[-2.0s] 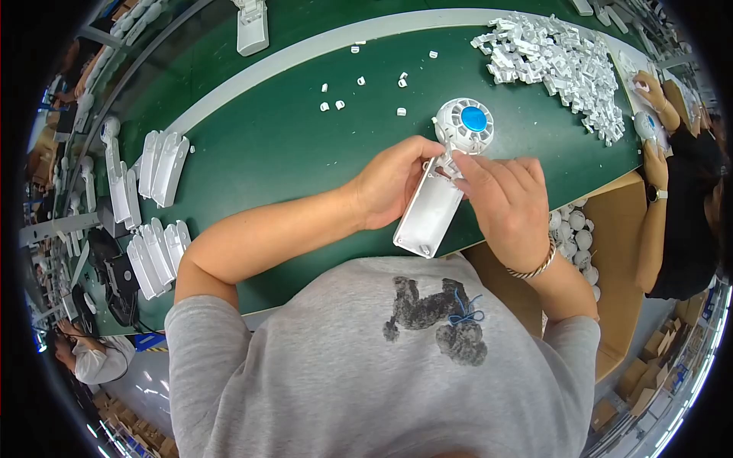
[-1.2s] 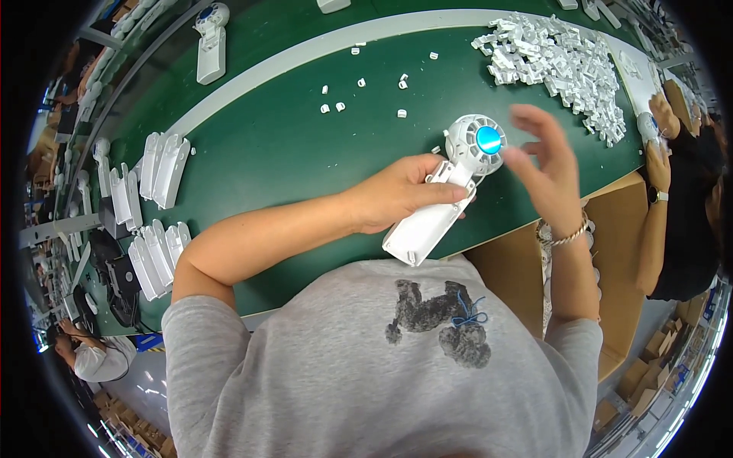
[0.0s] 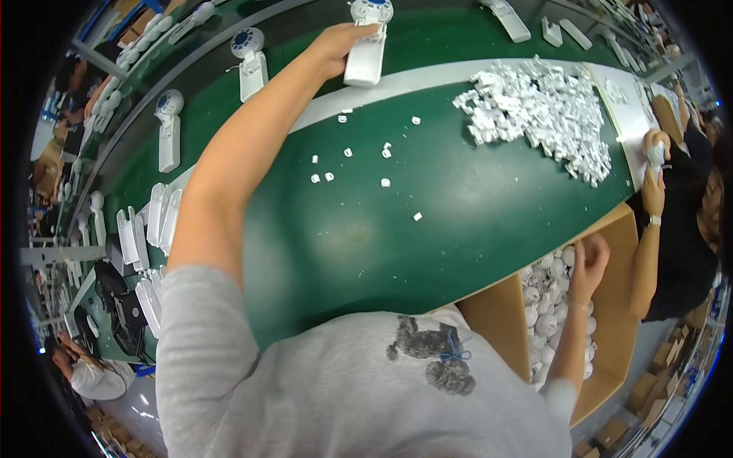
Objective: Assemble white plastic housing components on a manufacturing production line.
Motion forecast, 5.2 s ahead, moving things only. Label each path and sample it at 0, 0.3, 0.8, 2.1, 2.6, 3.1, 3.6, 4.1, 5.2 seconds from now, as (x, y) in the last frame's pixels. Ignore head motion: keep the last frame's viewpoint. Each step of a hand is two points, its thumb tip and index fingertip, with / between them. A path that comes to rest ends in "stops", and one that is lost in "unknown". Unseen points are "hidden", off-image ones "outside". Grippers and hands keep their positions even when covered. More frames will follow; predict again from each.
white handheld fan assembly with blue cap: (366, 41) (348, 35) (228, 104) stops
white forked handle housing: (188, 297) (188, 297) (188, 297) (402, 267) (417, 267) (399, 255) (409, 245) (408, 248) (395, 258)
round white fan head with blue cap: hidden hidden hidden (506, 225) (483, 218) (435, 184) (431, 169) (427, 171) (421, 180)
small white U-shaped bracket: hidden hidden hidden hidden hidden (488, 122) (496, 156) (428, 206) (413, 218)
left hand: (379, 30)/(381, 32) (346, 21)/(339, 27) (172, 283)/(154, 288) (430, 281)/(425, 243) (444, 283)/(439, 252) (425, 214)/(431, 216) (426, 198)/(431, 208) (420, 204)/(427, 209) (407, 216)/(420, 214)
right hand: (574, 253)/(588, 241) (528, 327)/(532, 311) (555, 266)/(564, 249) (531, 224)/(498, 185) (485, 222)/(466, 199) (495, 131)/(496, 115) (502, 160)/(500, 137) (448, 219)/(439, 190) (429, 231)/(431, 208)

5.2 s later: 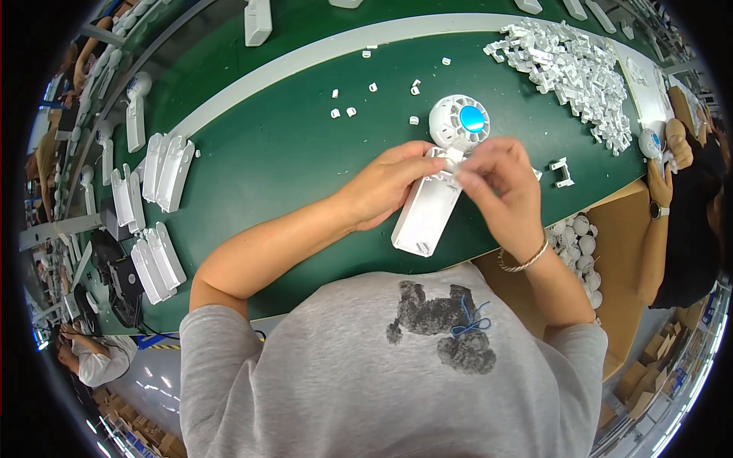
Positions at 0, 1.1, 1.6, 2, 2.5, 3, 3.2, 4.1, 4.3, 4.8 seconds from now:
white forked handle housing: (429, 208) (432, 199) (424, 208) (406, 209) (406, 198) (414, 176) stops
round white fan head with blue cap: (459, 123) (458, 113) (460, 124) (462, 131) (497, 114) (515, 122) (514, 122) (543, 124) (532, 133) (553, 121)
small white U-shaped bracket: (448, 164) (450, 164) (447, 171) (436, 175) (469, 138) (475, 142) (463, 145) hidden hidden (381, 121)
left hand: (444, 161)/(452, 159) (446, 190)/(456, 154) (440, 193)/(454, 168) (423, 190)/(434, 173) (422, 172)/(438, 138) (455, 163)/(455, 108) (478, 139)/(464, 133) (503, 122)/(483, 134) (467, 165)/(446, 164) (145, 92)/(121, 84)
right hand: (464, 180)/(469, 155) (463, 177)/(456, 157) (461, 138)/(469, 89) (451, 149)/(451, 107) (490, 115)/(485, 95) (508, 125)/(502, 98) (496, 135)/(503, 93) (528, 150)/(553, 78) (543, 154)/(531, 93) (585, 126)/(556, 94)

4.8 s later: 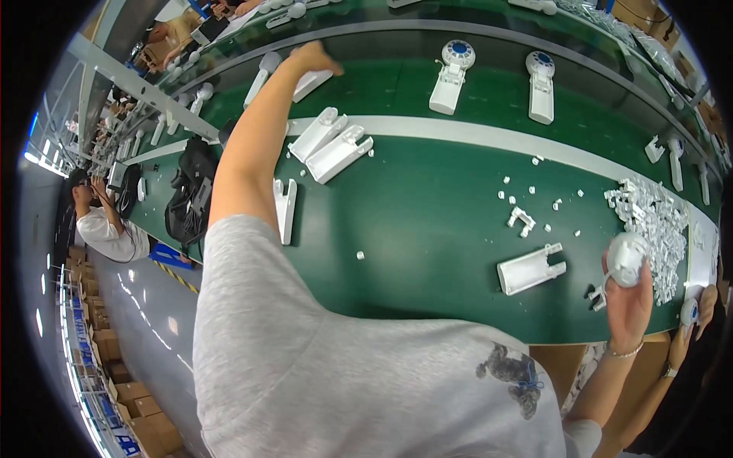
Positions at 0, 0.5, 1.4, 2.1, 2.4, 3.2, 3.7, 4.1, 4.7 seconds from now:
round white fan head with blue cap: (626, 256) (624, 223) (635, 320) (607, 282) (608, 284) (607, 280) (604, 276) (597, 266) (596, 265)
small white U-shaped bracket: (623, 293) (623, 293) (623, 293) (623, 293) (623, 293) (622, 297) (631, 302) (581, 291) (570, 293)
white forked handle housing: (310, 82) (324, 68) (569, 330) (557, 323) (560, 322) (562, 321) (561, 317) (554, 312) (558, 312)
left hand: (342, 75)/(322, 50) (337, 75)/(324, 69) (554, 358)/(567, 316) (576, 304)/(572, 308) (577, 305)/(571, 307) (577, 297)/(573, 304) (575, 296)/(571, 301) (567, 293)/(565, 299) (571, 299)/(570, 302)
right hand: (645, 262)/(633, 238) (653, 253)/(627, 234) (611, 325)/(615, 300) (587, 321)/(599, 307) (582, 320)/(591, 312) (623, 295)/(622, 287) (625, 308)/(634, 300) (578, 316)/(588, 297) (569, 322)/(578, 303)

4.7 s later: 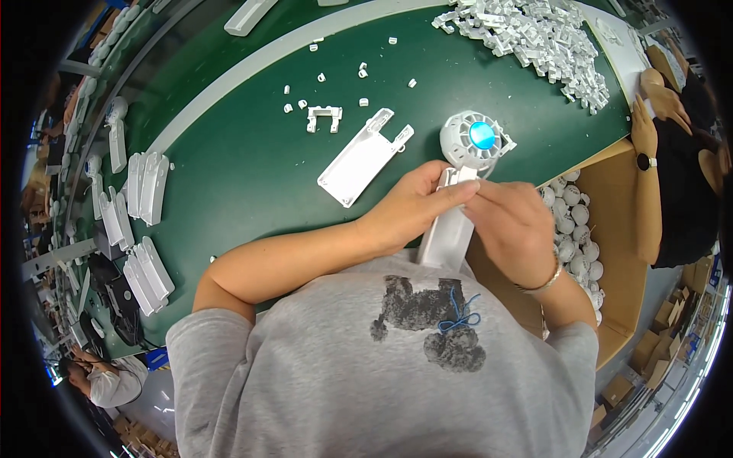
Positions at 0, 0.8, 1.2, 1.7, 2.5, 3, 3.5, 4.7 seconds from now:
round white fan head with blue cap: (471, 140) (508, 157) outside outside stops
small white U-shaped bracket: (460, 177) (462, 196) outside outside outside hidden hidden hidden
white forked handle housing: (449, 223) (447, 226) outside (249, 6) stops
white forked handle housing: (250, 15) (250, 15) (250, 15) (264, 37) (287, 75) (455, 189) (453, 234) (431, 243)
round white fan head with blue cap: hidden hidden hidden hidden hidden (583, 234) (541, 188) (487, 170)
left hand: (467, 183)/(473, 178) (474, 221)/(473, 189) outside outside (279, 100)/(280, 67) (481, 224)/(472, 165) (469, 263)/(476, 199) (473, 203)/(472, 204)
right hand: (483, 209)/(480, 186) (480, 192)/(499, 117) (599, 170)/(605, 149) (523, 264)/(530, 253) (522, 256)/(541, 246) (607, 252)/(579, 187) (558, 202)/(523, 151) (521, 138)/(522, 121)

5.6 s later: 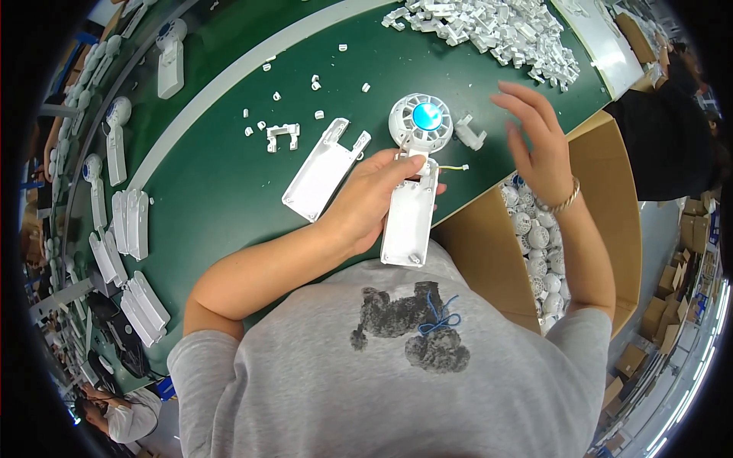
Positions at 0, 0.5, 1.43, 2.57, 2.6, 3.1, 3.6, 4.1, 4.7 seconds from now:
white forked handle housing: (323, 172) (323, 172) (323, 172) (323, 172) (323, 172) (323, 172) (323, 172) (365, 136) (402, 133)
small white U-shaped bracket: (470, 133) (452, 199) hidden hidden hidden hidden hidden hidden hidden
white forked handle housing: (410, 213) (395, 219) (421, 216) (422, 253) (425, 253) (262, 13) (112, 133) stops
round white fan head with blue cap: (420, 124) (402, 125) (441, 127) (462, 176) (467, 175) (351, 64) outside stops
left hand: (420, 156)/(428, 162) (408, 163)/(421, 166) (438, 159)/(448, 171) (452, 242)/(448, 219) (452, 242)/(447, 218) outside (325, 50)/(283, 45) (376, 161)/(345, 129) (429, 151)/(409, 116)
right hand: (500, 133)/(483, 112) (470, 204)/(464, 175) (481, 180)/(483, 148) (447, 221)/(464, 140) (446, 220)/(463, 138) (555, 194)/(568, 182) (502, 256)/(506, 248) (528, 246)/(545, 233) (489, 128)/(501, 78)

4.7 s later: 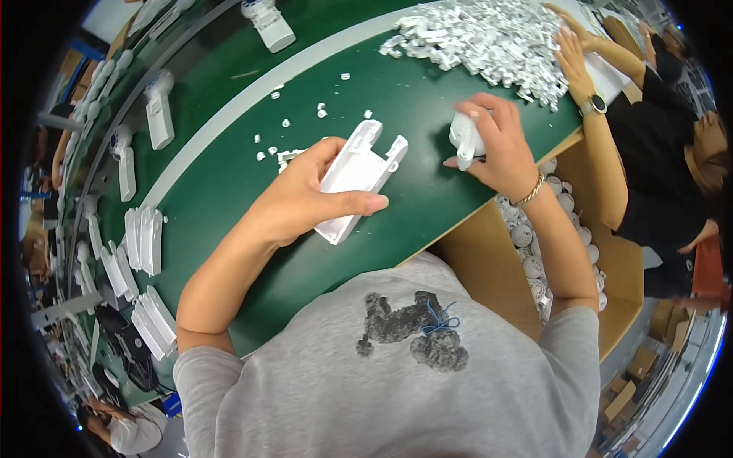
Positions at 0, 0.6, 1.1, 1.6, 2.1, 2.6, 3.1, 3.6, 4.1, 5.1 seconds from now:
white forked handle housing: (357, 183) (323, 192) (338, 220) (345, 231) (337, 241) (319, 213) (325, 211) (323, 211) (320, 219) (299, 232)
round white fan head with blue cap: (471, 132) (461, 179) (455, 157) (432, 173) (429, 173) (366, 140) (365, 133) (360, 132) (357, 135) (336, 144)
small white U-shaped bracket: hidden hidden hidden hidden hidden (413, 54) (409, 56) (407, 156) (396, 161) hidden
left hand: (381, 204)/(368, 161) (370, 197)/(365, 174) (381, 238)/(387, 199) (381, 256)/(388, 214) (387, 250)/(393, 209) (362, 174)/(372, 181) (358, 168)/(373, 171) (360, 165)/(372, 171) (357, 170)/(369, 172) (335, 177)/(355, 181)
right hand: (464, 158)/(471, 104) (471, 203)/(457, 157) (454, 171)/(442, 139) (437, 187)/(420, 157) (436, 186)/(414, 165) (423, 85)/(403, 61) (410, 62)/(395, 55) (413, 156)/(391, 144) (412, 176)/(393, 155) (375, 208)/(347, 186)

